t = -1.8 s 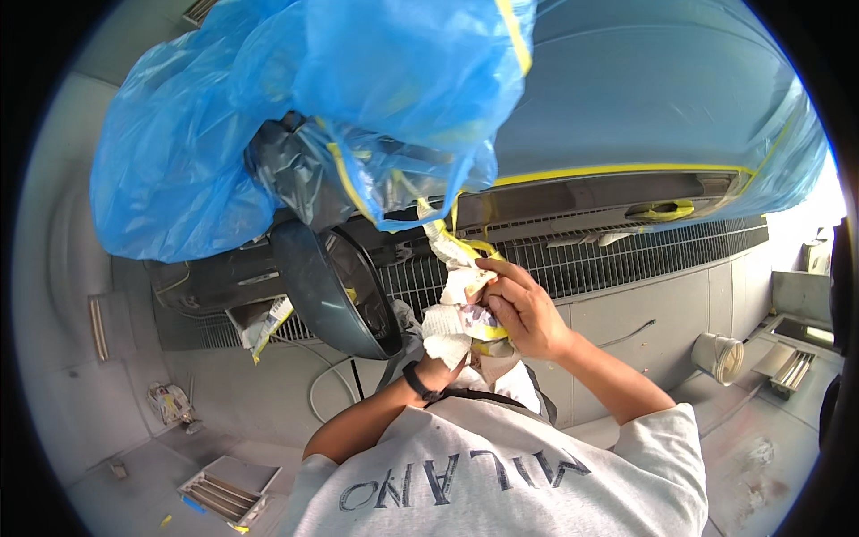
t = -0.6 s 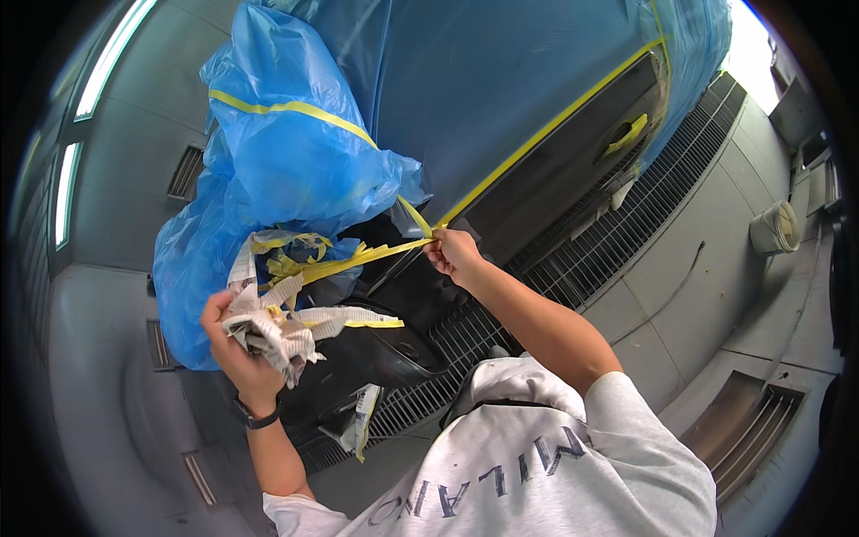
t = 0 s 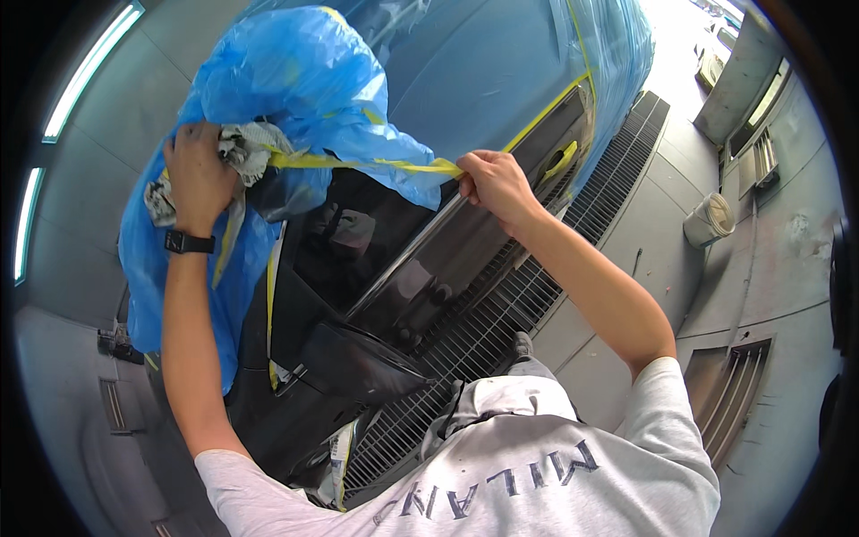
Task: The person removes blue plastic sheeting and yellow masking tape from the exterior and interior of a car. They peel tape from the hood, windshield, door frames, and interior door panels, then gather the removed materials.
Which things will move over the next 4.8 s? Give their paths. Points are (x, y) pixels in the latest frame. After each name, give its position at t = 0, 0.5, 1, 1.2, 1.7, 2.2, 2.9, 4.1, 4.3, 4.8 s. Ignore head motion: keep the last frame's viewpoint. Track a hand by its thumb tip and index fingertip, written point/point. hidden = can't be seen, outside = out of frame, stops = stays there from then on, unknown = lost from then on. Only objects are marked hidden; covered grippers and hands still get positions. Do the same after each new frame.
blue plastic sheeting: (315, 107) (499, 18) (611, 11) (616, 10) outside outside (629, 58) (608, 65) (611, 78) (639, 96)
crumpled newspaper and tape wad: (242, 154) outside hidden hidden hidden hidden hidden hidden hidden hidden
left hand: (213, 156)/(220, 127) outside outside outside outside outside (701, 140)/(712, 136) (664, 81)/(660, 77) (681, 108)/(676, 100) (667, 113)/(654, 95)
right hand: (462, 160)/(456, 178) (599, 9)/(590, 17) (674, 51)/(676, 3) (681, 36)/(683, 9) unknown

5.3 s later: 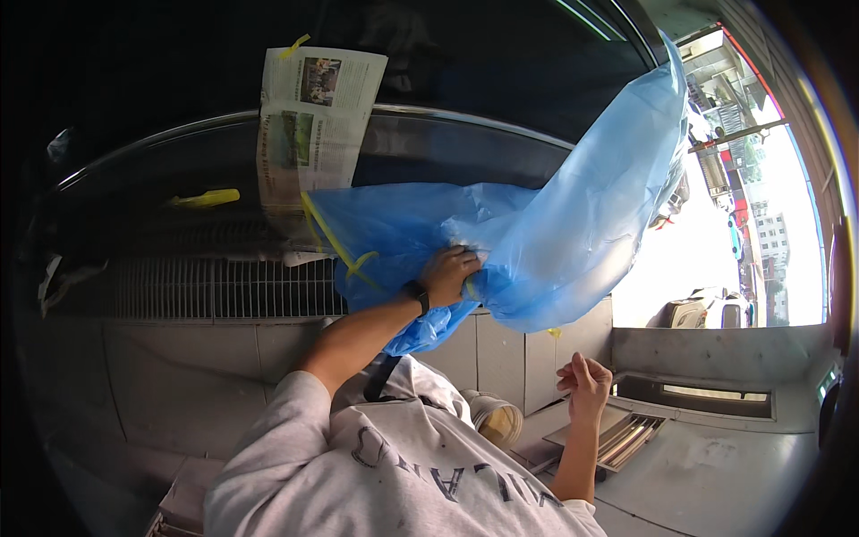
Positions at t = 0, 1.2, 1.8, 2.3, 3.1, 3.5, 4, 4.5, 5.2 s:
blue plastic sheeting: (497, 255) (346, 280) stops
yellow masking tape scraps: (208, 199) (208, 199) (214, 195) (209, 192) (196, 206) (190, 204) (159, 209) (154, 226) (171, 244)
left hand: (471, 287)/(479, 269) (217, 204)/(213, 196) (219, 204)/(219, 210) (209, 213)/(210, 211) (201, 237)/(204, 234) (198, 220)/(206, 235) (173, 233)/(177, 248) (161, 252)/(165, 265) (161, 249)/(167, 245)
right hand: (577, 357)/(567, 371) (323, 341)/(323, 342) (251, 316)/(253, 318) (220, 209)/(215, 228) (218, 233)/(211, 244) (212, 216)/(209, 227) (166, 247)/(170, 255) (173, 221)/(173, 236) (183, 250)/(188, 258)

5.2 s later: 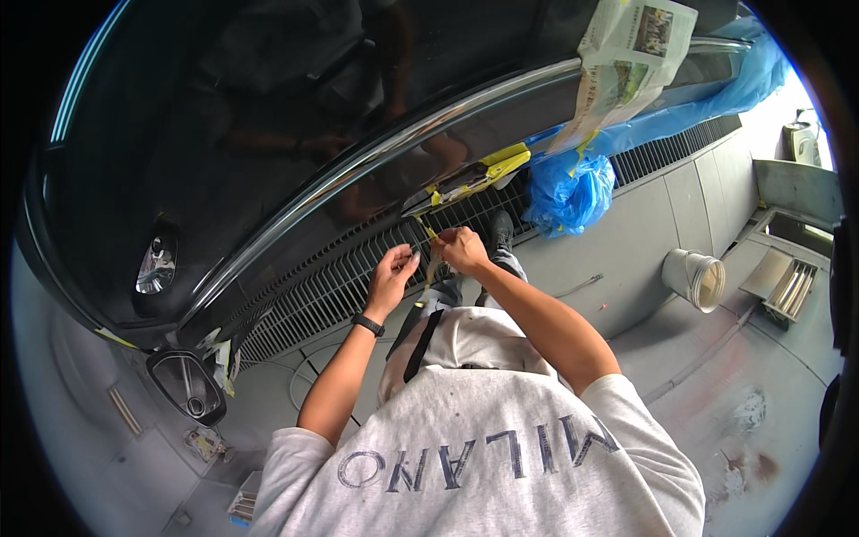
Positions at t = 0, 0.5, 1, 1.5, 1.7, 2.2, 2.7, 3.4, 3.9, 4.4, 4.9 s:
yellow masking tape scraps: (435, 246) (448, 250) (515, 264) (546, 263) (546, 275) (518, 244) (484, 256) (452, 274) (465, 245) (477, 234) (429, 270)
left hand: (416, 257)/(409, 247) (437, 221)/(428, 236) (509, 257)/(496, 262) (538, 273)/(529, 275) (538, 267)/(524, 271) (508, 246)/(519, 227) (480, 236)/(484, 249) (451, 262)/(444, 246) (464, 228)/(457, 182) (462, 233)/(466, 239) (431, 249)/(435, 249)
right hand: (434, 241)/(440, 245) (453, 262)/(457, 264) (510, 253)/(513, 220) (515, 191)/(514, 202) (530, 196)/(530, 207) (563, 225)/(561, 241) (496, 281)/(483, 289) (457, 194)/(462, 202) (499, 163)/(492, 169) (464, 255)/(475, 265) (476, 182)/(470, 183)

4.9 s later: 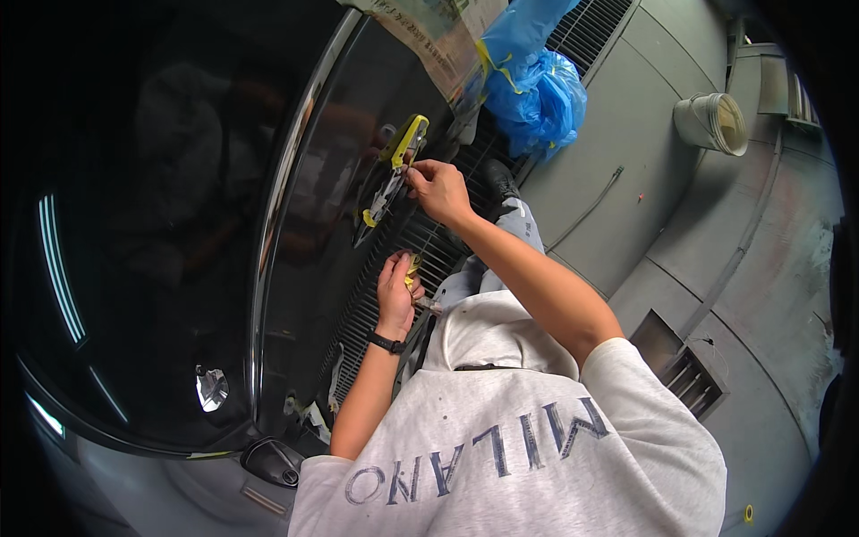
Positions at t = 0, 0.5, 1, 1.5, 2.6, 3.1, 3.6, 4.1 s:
yellow masking tape scraps: (412, 277) (416, 279) (422, 263) (413, 310) (400, 315) (406, 318) stops
left hand: (405, 255)/(411, 252) (409, 256)/(415, 255) (398, 247)/(415, 249) (409, 292)/(408, 297) (408, 297)/(402, 291) (413, 300)/(409, 295) stops
right hand: (407, 170)/(407, 173) (416, 175)/(415, 182) (438, 286)/(440, 282) (396, 227)/(397, 221) (374, 225)/(374, 228) (376, 224)/(377, 228) (379, 217)/(377, 216) (379, 212)/(376, 216)

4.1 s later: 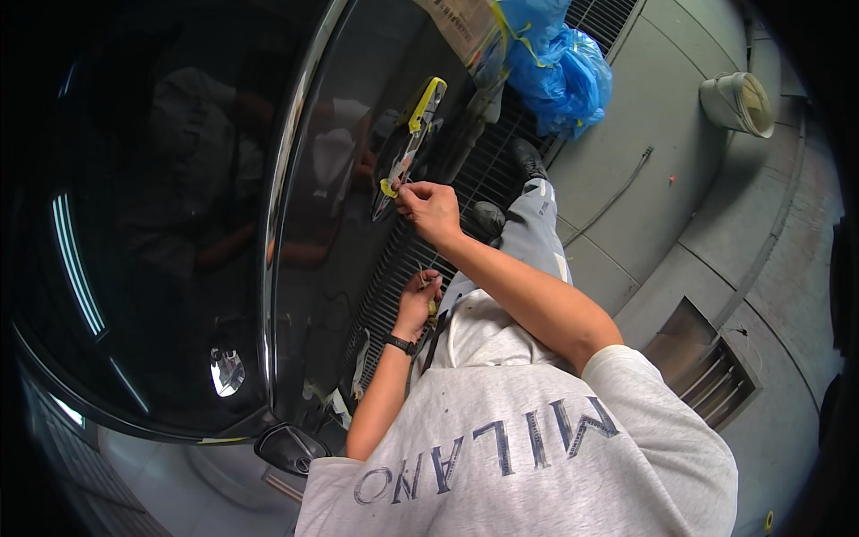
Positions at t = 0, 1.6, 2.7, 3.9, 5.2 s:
yellow masking tape scraps: (432, 301) (436, 300) (437, 298) (442, 201) (519, 111)
left hand: (439, 278)/(438, 275) (443, 277)/(444, 275) (442, 272)/(444, 269) (433, 177)/(442, 176) (506, 87)/(504, 95)
right hand: (399, 186)/(396, 191) (416, 189)/(415, 191) (407, 186)/(418, 186) (439, 165)/(445, 168) (554, 131)/(565, 147)

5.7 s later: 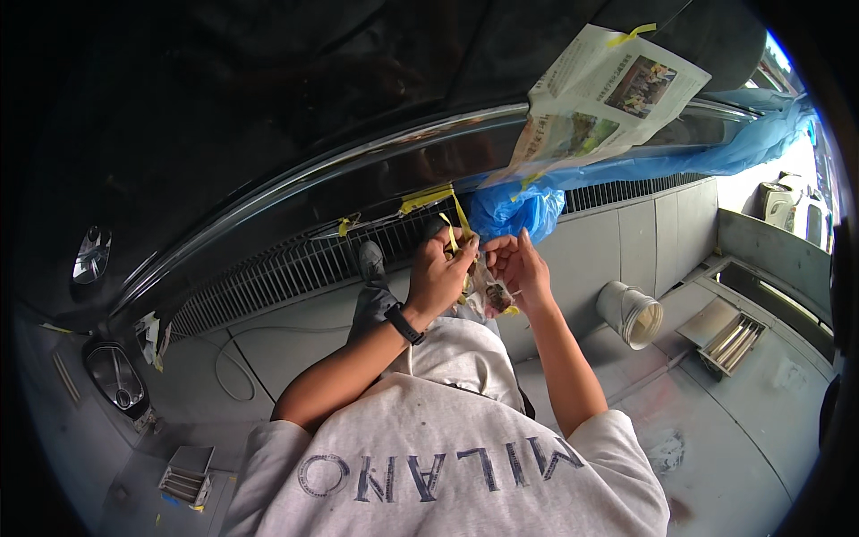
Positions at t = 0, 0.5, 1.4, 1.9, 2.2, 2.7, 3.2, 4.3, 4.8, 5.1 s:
yellow masking tape scraps: (475, 275) (395, 315) (346, 312) (336, 369) (310, 339) (295, 307) (316, 289) (329, 285) (340, 272) (375, 245)
left hand: (476, 240)/(473, 243) (398, 291)/(401, 286) (333, 288)/(336, 264) (335, 377)/(349, 368) (320, 342)/(312, 335) (304, 304)/(301, 296) (326, 288)/(336, 264) (333, 287)/(350, 273) (352, 268)/(360, 245) (388, 232)/(383, 203)
right hand: (523, 228)/(487, 245) (410, 238)/(414, 226) (402, 247)/(399, 241) (415, 209)/(414, 208) (411, 211)/(409, 209) (412, 207)/(410, 203) (400, 216)/(397, 216) (417, 214)/(408, 211) (400, 203)/(395, 206) (391, 206)/(390, 213)

